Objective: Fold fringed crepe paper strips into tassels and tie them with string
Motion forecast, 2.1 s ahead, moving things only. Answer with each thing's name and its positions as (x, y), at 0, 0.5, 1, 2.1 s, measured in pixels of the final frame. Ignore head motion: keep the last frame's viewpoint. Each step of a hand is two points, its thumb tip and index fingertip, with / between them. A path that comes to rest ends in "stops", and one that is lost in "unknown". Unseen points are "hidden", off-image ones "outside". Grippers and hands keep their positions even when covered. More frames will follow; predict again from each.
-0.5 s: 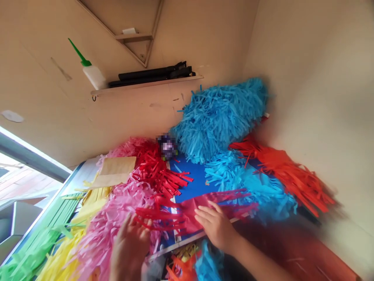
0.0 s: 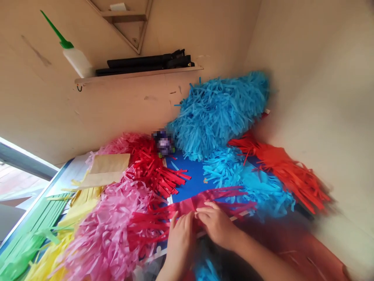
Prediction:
left hand: (189, 227)/(197, 214) (181, 205)/(182, 209) (184, 199)/(180, 208) (190, 210)/(191, 208)
right hand: (202, 220)/(195, 219) (202, 198)/(204, 203) (205, 197)/(207, 202) (205, 201)/(206, 207)

